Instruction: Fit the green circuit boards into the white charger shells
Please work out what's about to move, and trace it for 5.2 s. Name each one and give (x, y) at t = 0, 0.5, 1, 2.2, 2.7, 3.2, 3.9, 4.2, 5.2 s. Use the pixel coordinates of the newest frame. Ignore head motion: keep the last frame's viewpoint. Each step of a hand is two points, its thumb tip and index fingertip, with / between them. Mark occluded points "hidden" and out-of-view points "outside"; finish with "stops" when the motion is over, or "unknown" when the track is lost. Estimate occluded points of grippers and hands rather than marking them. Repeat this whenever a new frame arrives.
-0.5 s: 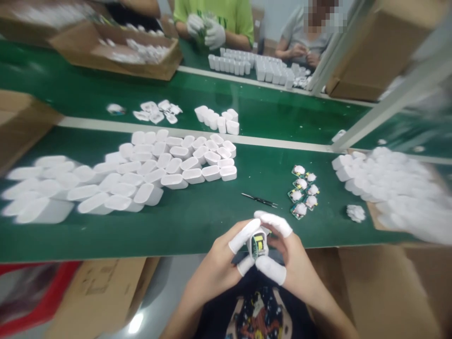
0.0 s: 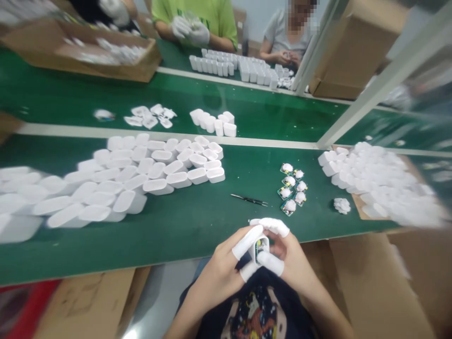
white charger shell: (261, 248) (263, 255) (259, 247) (307, 94) (317, 80) (317, 80) (317, 80) (317, 80) hidden
bunch of white charger shells: (214, 122) (214, 122) (214, 122) (214, 122) (282, 115) (283, 117) (290, 120) (266, 133) (194, 186)
left hand: (257, 254)/(265, 228) (263, 262)/(269, 229) (258, 255)/(263, 226) (261, 149)/(258, 133) (272, 135)/(270, 128) (280, 132)/(280, 126) (292, 133)/(291, 126) (259, 152)/(265, 150) (194, 199)/(189, 184)
right hand: (255, 259)/(254, 226) (259, 254)/(251, 230) (254, 254)/(246, 225) (292, 125)/(296, 122) (284, 131)/(286, 127) (282, 130)/(285, 125) (289, 131)/(293, 126) (271, 147)/(271, 145) (221, 181)/(215, 165)

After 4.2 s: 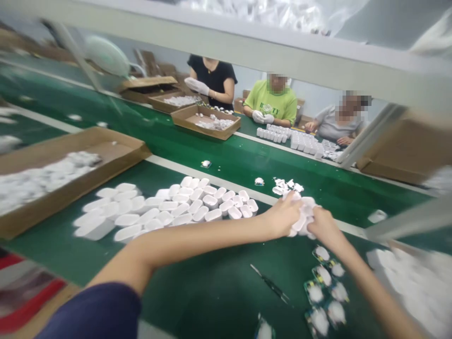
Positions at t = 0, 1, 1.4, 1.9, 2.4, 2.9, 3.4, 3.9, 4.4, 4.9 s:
bunch of white charger shells: (302, 216) (218, 247) (210, 256) stops
white charger shell: hidden hidden hidden outside (212, 338) (217, 335) (224, 329) outside outside outside
green circuit board: (265, 330) (265, 330) (265, 330) (270, 330) (275, 330) (275, 325) (271, 331) (270, 333) outside outside
left hand: (289, 225)/(296, 224) (211, 256)/(214, 238) (221, 278)/(227, 261) outside/(227, 303) outside/(222, 304) outside/(225, 308) outside/(230, 300) outside/(241, 312) outside outside
right hand: (302, 220)/(303, 217) (243, 247)/(243, 226) (247, 261)/(249, 238) outside/(232, 325) (269, 335)/(270, 304) (270, 336)/(270, 299) (271, 335)/(268, 311) (272, 328)/(265, 322) outside outside

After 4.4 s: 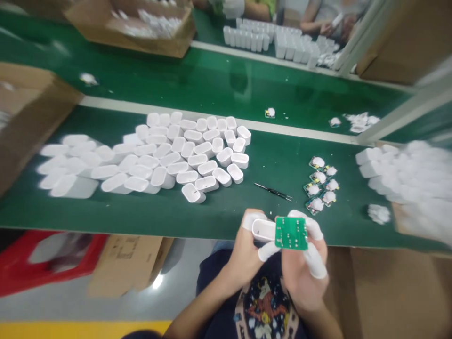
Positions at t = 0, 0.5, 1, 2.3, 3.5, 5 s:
white charger shell: (264, 230) (276, 256) (272, 267) (275, 280) (282, 272) (270, 261)
green circuit board: (291, 234) (312, 271) (284, 292) (276, 282) (283, 273) (270, 261)
black tweezers: (274, 192) (274, 192) (274, 192) (274, 192) (274, 192) (277, 182)
left hand: (281, 243)/(269, 226) (276, 271)/(280, 232) (270, 282)/(276, 244) (273, 290)/(279, 259) (279, 279)/(286, 250) (284, 275)/(275, 250)
right hand: (311, 238)/(299, 215) (316, 280)/(317, 262) (285, 300)/(289, 294) (273, 293)/(275, 249) (281, 271)/(273, 244) (287, 193)/(277, 180)

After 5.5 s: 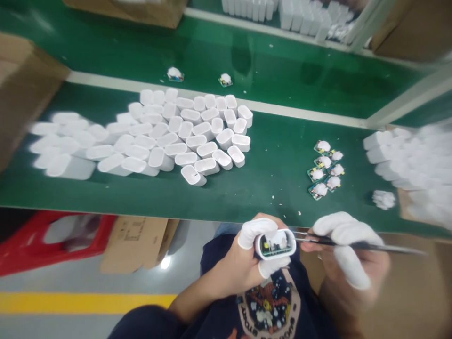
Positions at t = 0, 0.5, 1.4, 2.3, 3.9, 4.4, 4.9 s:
white charger shell: (276, 245) (279, 252) (280, 253) (268, 226) (362, 79) stops
green circuit board: (276, 244) (279, 251) (280, 253) (269, 226) hidden hidden hidden
black tweezers: (357, 245) (351, 246) (341, 248) (282, 197) (278, 188) stops
white charger shell: (191, 175) (191, 175) (191, 175) (191, 175) (202, 185) (211, 179) (236, 192)
green circuit board: (225, 80) (225, 80) (225, 80) (225, 80) (315, 101) (315, 108) (315, 124)
left hand: (287, 263)/(277, 230) (291, 270)/(272, 240) (293, 270)/(276, 244) (277, 234)/(277, 225) (212, 183)/(192, 178) (215, 184)/(206, 169) (260, 208)/(246, 185)

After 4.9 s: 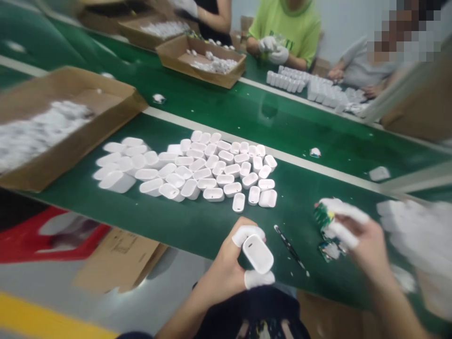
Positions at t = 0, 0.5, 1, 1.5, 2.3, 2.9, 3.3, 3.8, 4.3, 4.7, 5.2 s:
white charger shell: (258, 254) (298, 308) (296, 329) (296, 315) (289, 313) (301, 313) (300, 318) (302, 309) (303, 314) (301, 309) (300, 308)
green circuit board: (329, 198) (334, 308) (330, 323) outside (311, 337) (307, 317) (306, 324) (307, 313) (307, 318) (306, 313) (310, 317)
left hand: (275, 273)/(262, 240) (309, 311)/(308, 273) (302, 313)/(307, 274) (284, 317)/(293, 271) (287, 324)/(291, 276) (288, 309)/(298, 280) (285, 314)/(294, 282) (290, 311)/(299, 278) (292, 313)/(298, 280) (292, 314)/(298, 279) (294, 314)/(298, 284)

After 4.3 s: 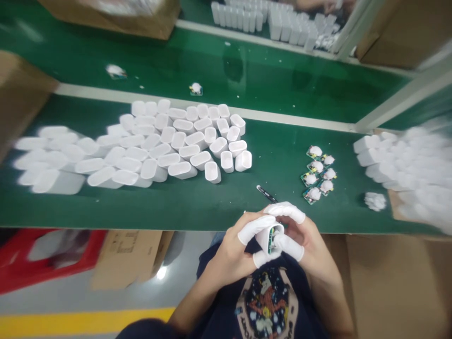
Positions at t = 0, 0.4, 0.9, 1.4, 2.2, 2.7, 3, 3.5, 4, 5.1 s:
black tweezers: (268, 195) (268, 195) (268, 195) (268, 195) (338, 222) (324, 231) (327, 235) (319, 238) (278, 191) (277, 193)
white charger shell: (273, 238) (272, 236) (275, 237) (275, 232) (259, 231) (263, 244) (265, 247) (270, 257) (259, 248) (341, 110)
green circuit board: (272, 239) (272, 236) (274, 237) (274, 233) (266, 231) (270, 240) (270, 241) (273, 249) (260, 237) hidden
left hand: (278, 246)/(277, 219) (278, 247)/(277, 218) (280, 246)/(278, 221) (282, 238)/(281, 220) (276, 236)/(274, 222) (279, 243)/(278, 226) (280, 245)/(278, 227) (281, 256)/(283, 241) (267, 238)/(270, 227) (220, 179)/(220, 170)
right hand: (269, 236)/(266, 215) (268, 239)/(267, 214) (280, 237)/(275, 218) (271, 229)/(272, 218) (326, 217)/(337, 193) (309, 228)/(316, 224) (311, 231)/(320, 227) (308, 234)/(310, 240) (273, 188)/(272, 194) (332, 113)/(338, 105)

